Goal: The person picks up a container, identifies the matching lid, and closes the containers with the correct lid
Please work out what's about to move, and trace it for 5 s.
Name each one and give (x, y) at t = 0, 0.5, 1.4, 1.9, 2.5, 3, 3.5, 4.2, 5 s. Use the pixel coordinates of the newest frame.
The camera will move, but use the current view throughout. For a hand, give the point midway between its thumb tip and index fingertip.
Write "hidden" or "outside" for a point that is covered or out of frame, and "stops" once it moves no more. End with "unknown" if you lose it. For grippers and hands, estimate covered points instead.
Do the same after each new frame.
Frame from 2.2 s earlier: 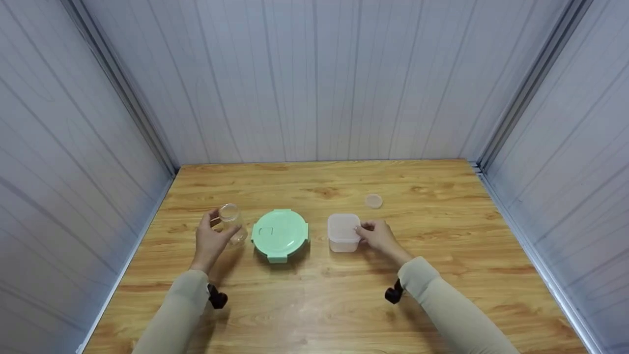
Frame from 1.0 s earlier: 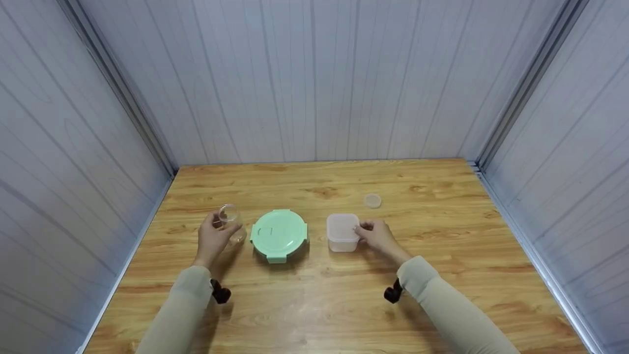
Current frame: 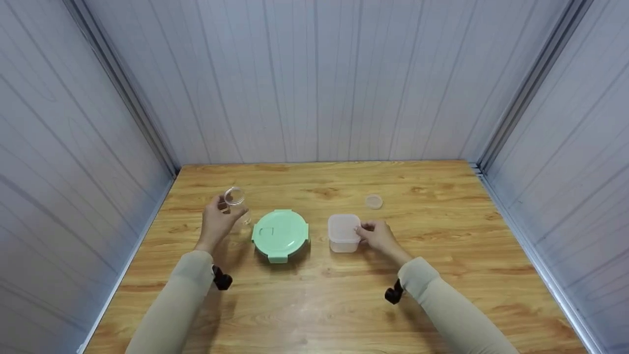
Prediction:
clear round plastic jar: (239, 207) (244, 200) (263, 203) (274, 207) (292, 216) (303, 226) (312, 234) (324, 244) (339, 258)
left hand: (236, 200) (242, 192) (261, 196) (273, 201) (292, 212) (303, 222) (313, 228) (325, 239) (340, 252)
right hand: (352, 228) (353, 228) (353, 228) (354, 225) (359, 219) (358, 218) (355, 223) (352, 236) (348, 254)

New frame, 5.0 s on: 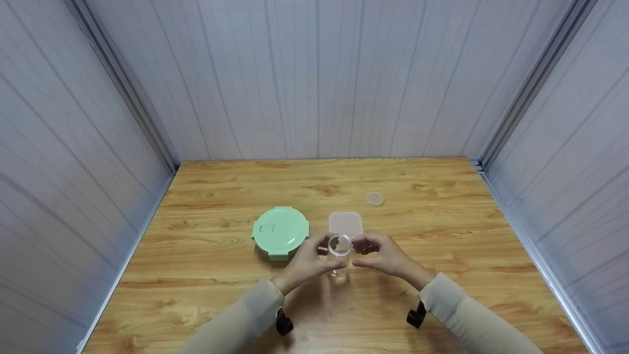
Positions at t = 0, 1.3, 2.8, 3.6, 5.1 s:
clear round plastic jar: (339, 256) (349, 270) stops
left hand: (340, 250) (351, 264) (349, 273) stops
right hand: (348, 252) (354, 265) (375, 229) (378, 213) (375, 192)

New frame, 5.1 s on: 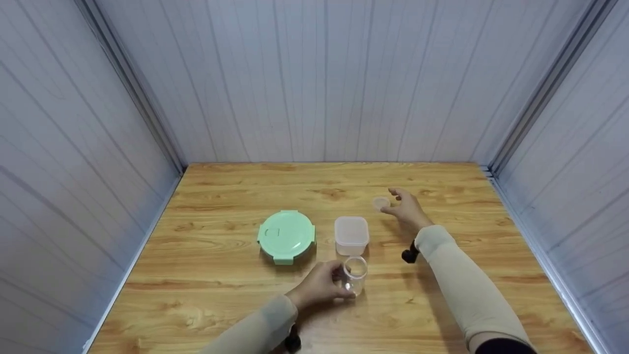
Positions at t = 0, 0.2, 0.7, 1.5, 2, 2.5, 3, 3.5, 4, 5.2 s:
small round translucent lid: (381, 205) (381, 205) (381, 205) (382, 204) (383, 204) (387, 202) (390, 201) (392, 203) (390, 207) (379, 221)
right hand: (382, 197) (382, 197) (378, 198) (377, 200) (378, 198) (382, 197) (386, 198) (387, 200) (384, 205) (373, 218)

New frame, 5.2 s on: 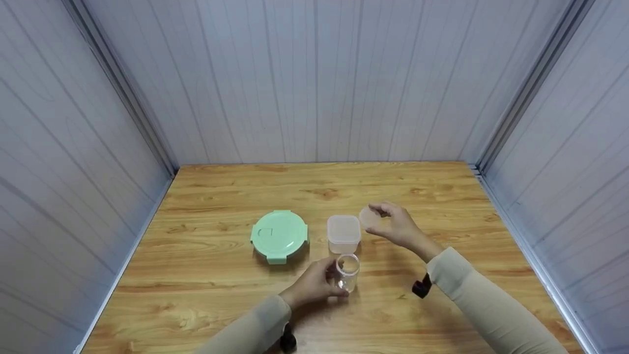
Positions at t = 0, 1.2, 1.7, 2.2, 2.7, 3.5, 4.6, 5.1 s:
small round translucent lid: (371, 218) (357, 247) (351, 258) (349, 261) stops
right hand: (364, 216) (350, 245) (344, 258) (343, 261) (342, 263) (341, 263) (340, 265) (342, 261)

